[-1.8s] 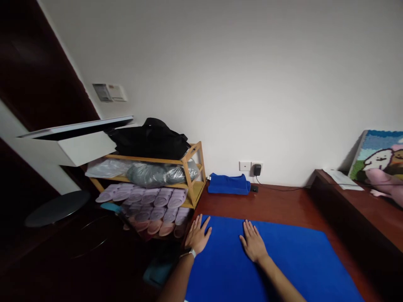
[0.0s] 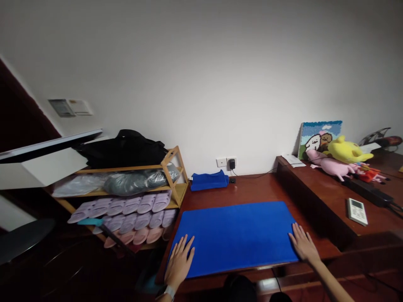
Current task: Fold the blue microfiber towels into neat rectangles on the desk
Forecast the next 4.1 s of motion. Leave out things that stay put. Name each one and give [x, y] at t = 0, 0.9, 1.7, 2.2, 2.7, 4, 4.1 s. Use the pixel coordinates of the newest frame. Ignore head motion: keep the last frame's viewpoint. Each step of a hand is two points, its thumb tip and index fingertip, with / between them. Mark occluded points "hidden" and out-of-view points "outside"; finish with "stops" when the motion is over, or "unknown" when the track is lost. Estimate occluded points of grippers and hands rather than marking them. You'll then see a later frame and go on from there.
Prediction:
blue microfiber towel: [237, 237] [237, 237] [237, 237] [235, 236] [219, 241] [203, 246] [196, 245]
left hand: [192, 249]/[193, 236] [188, 249]/[191, 237] [305, 255]/[307, 252] [296, 250]/[299, 240] [217, 257]/[214, 262] unknown
right hand: [290, 236]/[291, 226] [283, 205]/[280, 201] [283, 204]/[280, 200] [281, 197]/[280, 200] [227, 191]/[225, 192] [182, 215]/[181, 216] [186, 205]/[189, 206]

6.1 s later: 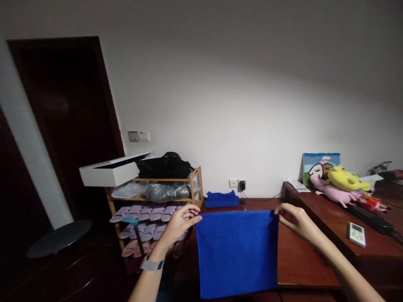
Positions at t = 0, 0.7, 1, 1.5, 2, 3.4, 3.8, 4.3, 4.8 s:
blue microfiber towel: [238, 252] [252, 245] [255, 244] [276, 230] [288, 229] [248, 245] stops
left hand: [202, 217]/[200, 212] [217, 216]/[216, 214] [218, 215]/[219, 219] [236, 223]/[246, 222] [259, 248]/[264, 246] [221, 257]/[224, 256] [263, 229]/[261, 223] [232, 226]/[229, 220] [231, 226]/[228, 220]
right hand: [277, 215]/[276, 217] [293, 223]/[284, 218] [296, 227]/[287, 219] [312, 230]/[313, 209] [274, 208]/[267, 197] [261, 229]/[263, 223] stops

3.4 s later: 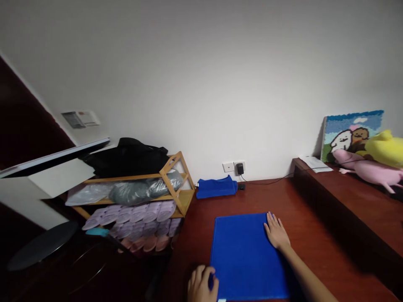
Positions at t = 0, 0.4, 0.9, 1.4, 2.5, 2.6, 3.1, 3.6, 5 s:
left hand: [212, 275]/[217, 272] [267, 226]/[264, 216] [227, 223]/[224, 214] [227, 222]/[223, 213] [228, 224]/[224, 214] [229, 224]/[224, 214] [250, 219]/[247, 209] [232, 224]/[228, 214] [265, 225]/[263, 214]

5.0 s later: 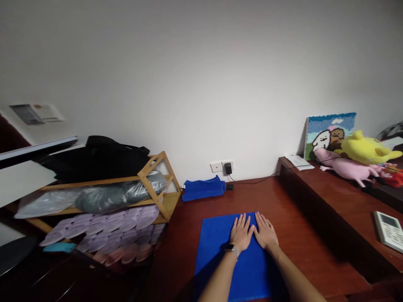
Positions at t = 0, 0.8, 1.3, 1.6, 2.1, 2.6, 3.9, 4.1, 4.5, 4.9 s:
left hand: [252, 227]/[250, 216] [214, 236]/[207, 225] [256, 244]/[252, 230] [221, 258]/[214, 242] [216, 262]/[209, 246] [259, 266]/[254, 246] [253, 246]/[248, 230] [250, 245]/[247, 231] [215, 244]/[209, 231] [215, 245]/[210, 231]
right hand: [253, 226]/[256, 214] [255, 245]/[259, 231] [257, 244]/[260, 231] [256, 243]/[260, 230] [263, 267]/[266, 249] [264, 270]/[266, 250] [260, 250]/[262, 236] [259, 251]/[262, 236] [259, 248]/[262, 234] [251, 225]/[254, 215]

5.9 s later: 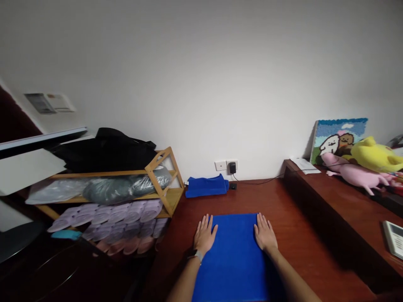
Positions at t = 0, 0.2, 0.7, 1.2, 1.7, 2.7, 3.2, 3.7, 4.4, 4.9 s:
left hand: [217, 225]/[212, 215] [217, 225]/[211, 215] [217, 224]/[211, 214] [259, 234]/[255, 221] [211, 237]/[205, 224] [211, 238]/[206, 225] [228, 231]/[222, 218] [214, 227]/[211, 216] [181, 244]/[179, 233] [180, 244]/[179, 233]

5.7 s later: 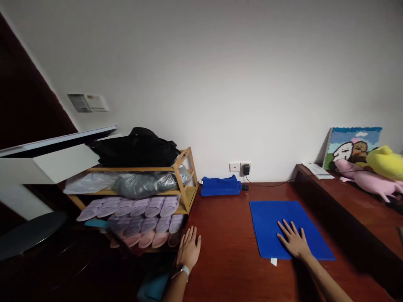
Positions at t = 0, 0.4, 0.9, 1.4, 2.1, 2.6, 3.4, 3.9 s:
blue microfiber towel: [285, 228] [284, 218] [285, 199] stops
blue microfiber towel: [220, 185] [220, 185] [220, 185] [220, 185] [219, 188] [229, 259] [236, 265] [239, 280]
left hand: [199, 237]/[196, 228] [199, 237]/[196, 227] [198, 238]/[195, 228] [199, 238]/[197, 228] [198, 241]/[196, 230] [193, 240]/[198, 233] [249, 289]/[247, 286] [244, 233]/[248, 229]
right hand: [277, 236]/[278, 223] [273, 230]/[274, 218] [274, 208]/[275, 199] [264, 204]/[261, 198] [229, 192]/[229, 187] outside/[225, 294] outside outside

